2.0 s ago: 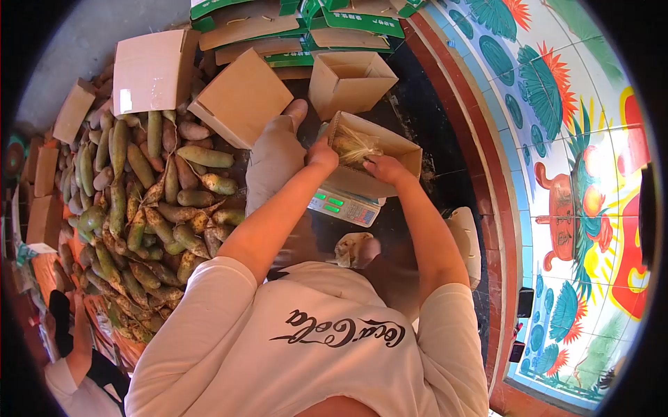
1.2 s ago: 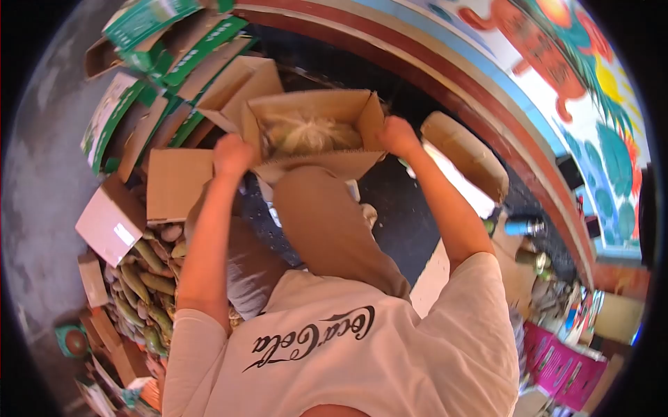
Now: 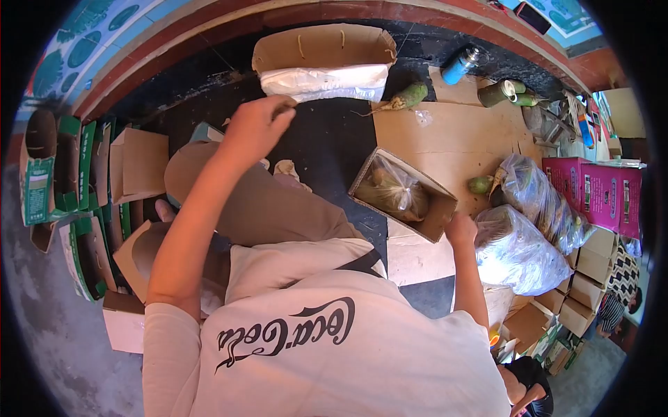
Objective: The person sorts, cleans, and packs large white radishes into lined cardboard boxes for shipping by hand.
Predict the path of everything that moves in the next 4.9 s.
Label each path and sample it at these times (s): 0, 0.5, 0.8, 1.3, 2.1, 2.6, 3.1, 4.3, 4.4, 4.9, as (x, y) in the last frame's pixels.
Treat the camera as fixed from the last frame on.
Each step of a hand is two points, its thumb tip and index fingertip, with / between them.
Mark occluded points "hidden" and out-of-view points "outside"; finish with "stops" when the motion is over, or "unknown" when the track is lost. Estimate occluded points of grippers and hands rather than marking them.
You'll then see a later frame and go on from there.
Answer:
cardboard box with bagged radishes: (403, 195) (395, 199) (398, 217) (441, 226) (453, 214) (452, 259) (469, 283) hidden hidden hidden
empty brown cardboard box: (130, 255) (130, 255) (130, 255) (130, 255) (130, 255) (130, 255) (130, 255) (130, 255) (138, 269) (143, 259)
left hand: (288, 114)/(289, 104) (176, 155)/(184, 147) (142, 173)/(148, 165) (141, 165)/(147, 159) (126, 210)/(130, 204) (133, 196)/(137, 190) (102, 227)/(104, 219) (155, 303)/(150, 304) (147, 299)/(141, 302) (143, 280)/(143, 285)
right hand: (444, 216)/(456, 213) (415, 181)/(417, 174) (425, 201)/(426, 197) (471, 219)/(473, 210) (407, 204)/(421, 193) (426, 258)/(437, 246) (419, 289)/(424, 281) (31, 322)/(36, 331) (30, 293)/(31, 301) (32, 247)/(32, 257)

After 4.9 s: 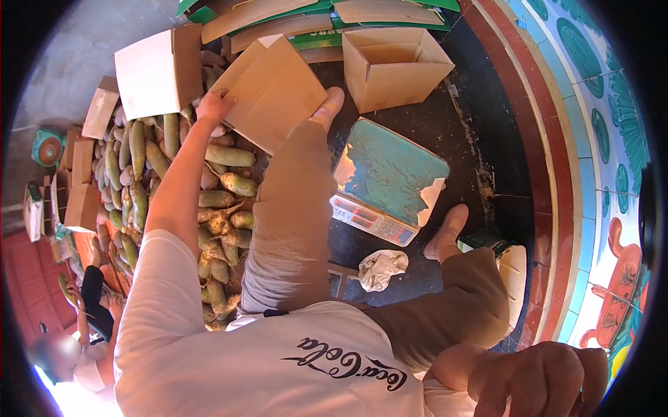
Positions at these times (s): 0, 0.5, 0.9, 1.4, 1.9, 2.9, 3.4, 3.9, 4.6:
empty brown cardboard box: (268, 94) (293, 68) (428, 175) (423, 185) stops
clear plastic liner bag: hidden hidden hidden hidden hidden (526, 305) (516, 324) (525, 321) (553, 317)
left hand: (234, 98)/(225, 93) (212, 100)/(205, 85) (373, 198)/(380, 191) (376, 205)/(395, 193) (341, 180)/(349, 166) (539, 294)/(553, 284) (536, 298)/(537, 292) (542, 308)/(545, 300) (566, 297)/(561, 301)

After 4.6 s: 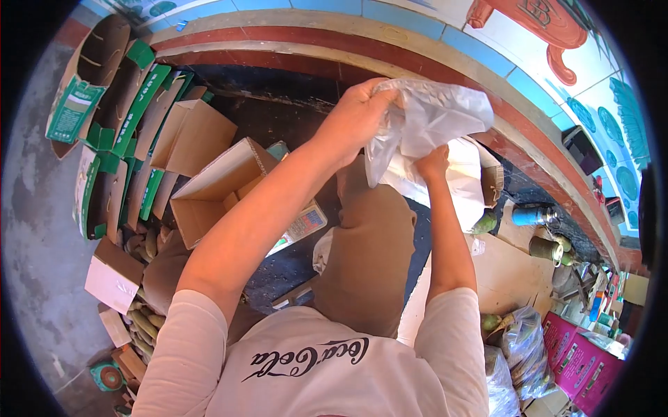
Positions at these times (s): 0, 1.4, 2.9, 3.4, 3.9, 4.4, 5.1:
clear plastic liner bag: (426, 120) (194, 252) (217, 275) (231, 279) (228, 255) (198, 309) (108, 233)
left hand: (394, 86)/(406, 96) (170, 288)/(173, 275) (226, 273)/(238, 266) (207, 282)/(209, 283) (189, 305)/(175, 294) (143, 291)/(140, 287) (116, 293)/(107, 279)
right hand: (414, 152)/(435, 133) (250, 202)/(250, 202) (240, 278)/(242, 275) (248, 271)/(252, 265) (246, 190)/(250, 188) (240, 277)/(224, 269) (279, 117)/(272, 74)

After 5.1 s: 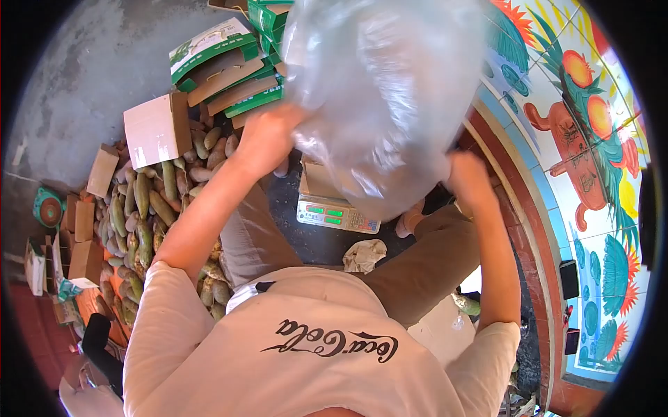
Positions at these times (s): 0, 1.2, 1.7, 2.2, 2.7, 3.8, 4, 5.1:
clear plastic liner bag: (381, 94) (356, 150) (353, 171) (358, 161) (353, 136) stops
left hand: (282, 123)/(296, 107) (345, 128)/(350, 134) (345, 178)/(344, 178) (345, 149)/(345, 149) (318, 121)/(315, 118) (302, 113)/(304, 116) (304, 114)/(305, 118) (327, 152)/(330, 141)
right hand: (509, 155)/(517, 143) (383, 141)/(375, 139) (355, 166)/(357, 167) (374, 151)/(370, 152) (404, 136)/(403, 134) (413, 138)/(409, 145) (414, 139)/(409, 146) (370, 154)/(370, 143)

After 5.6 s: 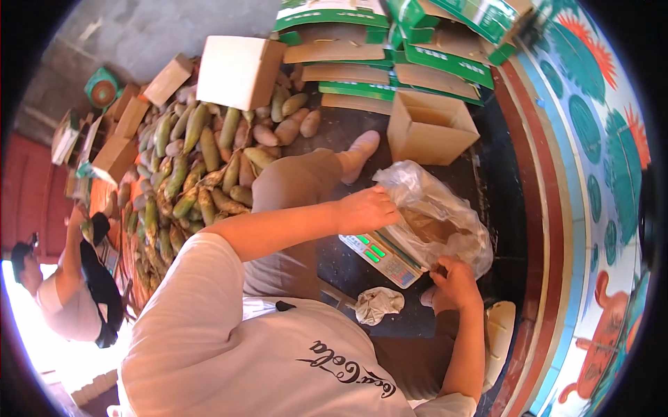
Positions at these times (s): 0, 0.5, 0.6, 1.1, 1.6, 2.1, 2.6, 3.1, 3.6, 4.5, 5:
clear plastic liner bag: (433, 216) (432, 220) (432, 218) (437, 214) (432, 221) (426, 218) (433, 216) (434, 213) (419, 222) (431, 226) (429, 219)
left hand: (383, 222)/(385, 220) (370, 221)/(374, 217) (369, 221)/(373, 217) (373, 184)/(368, 182) (385, 206)/(383, 184) (394, 206)/(386, 166) (396, 165)/(384, 147) (365, 152)/(367, 155) (359, 180)/(353, 179) (394, 245)/(396, 243) (377, 249)/(383, 241)
right hand: (436, 275)/(439, 268) (443, 278)/(444, 272) (451, 274)/(451, 270) (457, 239)/(460, 231) (402, 201)/(411, 191) (406, 209)/(407, 200) (485, 240)/(496, 232) (505, 228)/(496, 231) (460, 246)/(459, 248) (456, 295)/(457, 292) (466, 282)/(468, 277)

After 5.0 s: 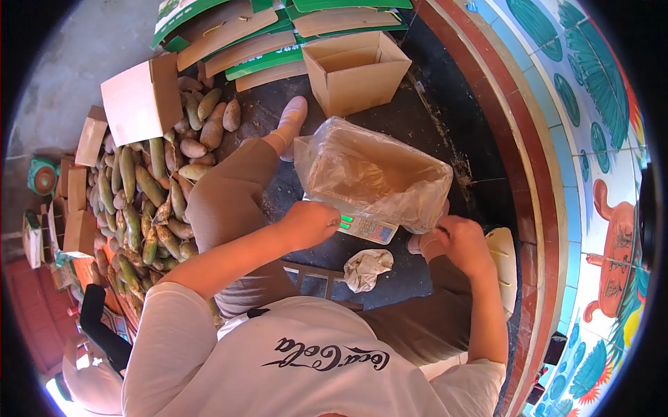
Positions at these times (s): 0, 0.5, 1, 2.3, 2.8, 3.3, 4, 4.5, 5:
empty brown cardboard box: (376, 175) (381, 175) (384, 187) (384, 182) (384, 175) (376, 168) (368, 179) (341, 155) (315, 145)
clear plastic liner bag: (374, 177) (380, 177) (381, 186) (382, 182) (381, 173) (371, 165) (361, 172) (323, 143) (310, 142)
left hand: (328, 230)/(332, 219) (333, 182)/(306, 159) (330, 186)/(309, 161) (316, 188)/(310, 167) (322, 185)/(312, 165) (327, 181)/(306, 164) (186, 315)/(183, 313) (268, 351)/(259, 349) (272, 334)/(256, 327)
right hand: (440, 236)/(441, 228) (333, 182)/(327, 171) (360, 201)/(361, 199) (372, 189)/(368, 182) (390, 206)/(388, 205) (364, 208)/(358, 189) (392, 228)/(394, 213) (374, 223)/(379, 211) (367, 222)/(374, 209)

